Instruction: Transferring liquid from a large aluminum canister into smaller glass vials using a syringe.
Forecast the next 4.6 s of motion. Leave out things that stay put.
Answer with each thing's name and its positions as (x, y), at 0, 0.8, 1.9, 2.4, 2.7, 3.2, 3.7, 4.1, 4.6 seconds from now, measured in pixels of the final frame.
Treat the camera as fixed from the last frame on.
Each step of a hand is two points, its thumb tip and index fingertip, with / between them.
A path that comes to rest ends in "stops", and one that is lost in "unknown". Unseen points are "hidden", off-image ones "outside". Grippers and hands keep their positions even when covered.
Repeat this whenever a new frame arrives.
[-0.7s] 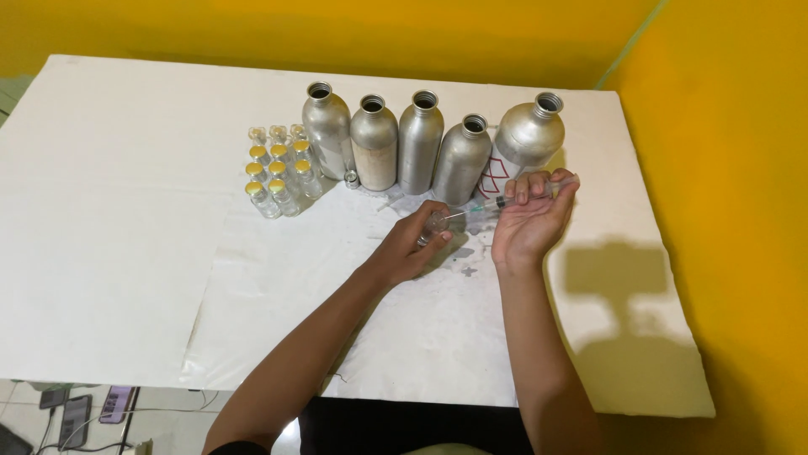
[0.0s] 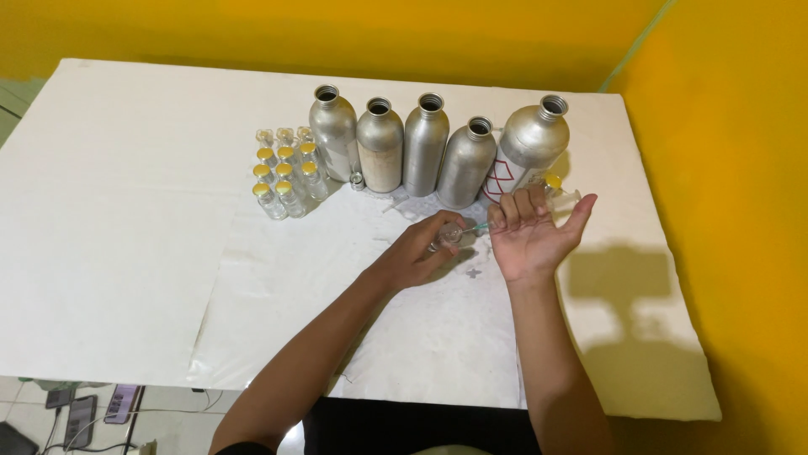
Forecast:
clear plastic syringe with green needle hub: (528, 214) (536, 225) (536, 227) (537, 225) (537, 227) (538, 226) (586, 188) (602, 97) (543, 80)
small uncapped clear glass vial: (446, 238) (453, 245) (453, 246) (453, 246) (453, 247) (454, 245) (446, 228) (433, 222) (433, 223)
left hand: (459, 245)/(463, 223) (466, 255)/(472, 236) (467, 254)/(471, 236) (463, 255)/(472, 238) (468, 257)/(476, 235) (468, 254)/(472, 234) (441, 231)/(462, 223) (423, 220)/(447, 214) (421, 212)/(449, 215)
right hand: (600, 196)/(548, 213) (598, 212)/(559, 234) (592, 212)/(560, 233) (593, 213)/(561, 233) (592, 212)/(562, 232) (593, 213)/(563, 231) (637, 184)/(610, 183) (661, 80)/(612, 88) (580, 57)/(546, 67)

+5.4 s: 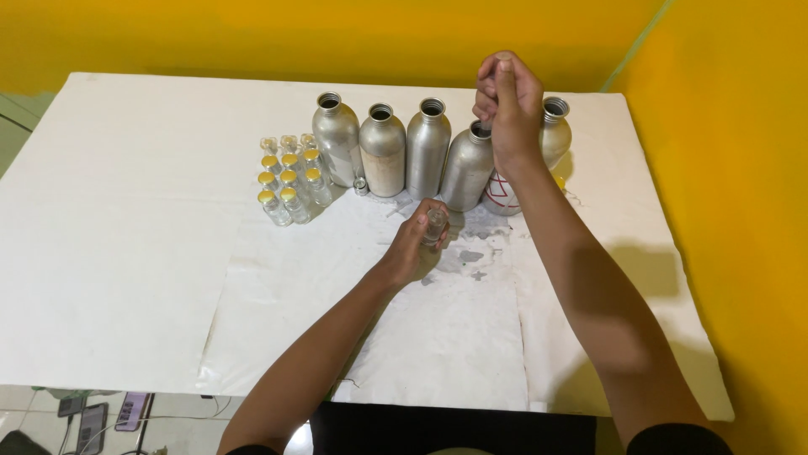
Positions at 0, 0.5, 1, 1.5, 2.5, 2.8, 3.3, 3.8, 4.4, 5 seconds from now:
clear plastic syringe with green needle hub: (494, 94) (487, 94) (488, 90) (488, 86) (535, 160) (532, 175) (519, 185) (515, 190) (526, 197) (541, 209)
small uncapped clear glass vial: (434, 225) (435, 226) (434, 229) (437, 229) (436, 227) (438, 228) (441, 229) (444, 228) (448, 231) (454, 239)
left hand: (423, 214)/(450, 219) (427, 215)/(453, 221) (428, 217)/(450, 225) (431, 219)/(453, 226) (433, 227)/(453, 219) (432, 227)/(452, 219) (436, 227)/(455, 223) (439, 227)/(458, 224) (441, 232)/(460, 225) (472, 251)/(474, 229)
right hand: (499, 59)/(485, 78) (497, 55)/(485, 71) (499, 44)/(484, 67) (492, 46)/(474, 64) (594, 137)/(562, 135) (581, 154)/(554, 153) (566, 164)/(540, 164) (566, 168)/(537, 158) (599, 176)/(546, 203) (608, 191)/(568, 218)

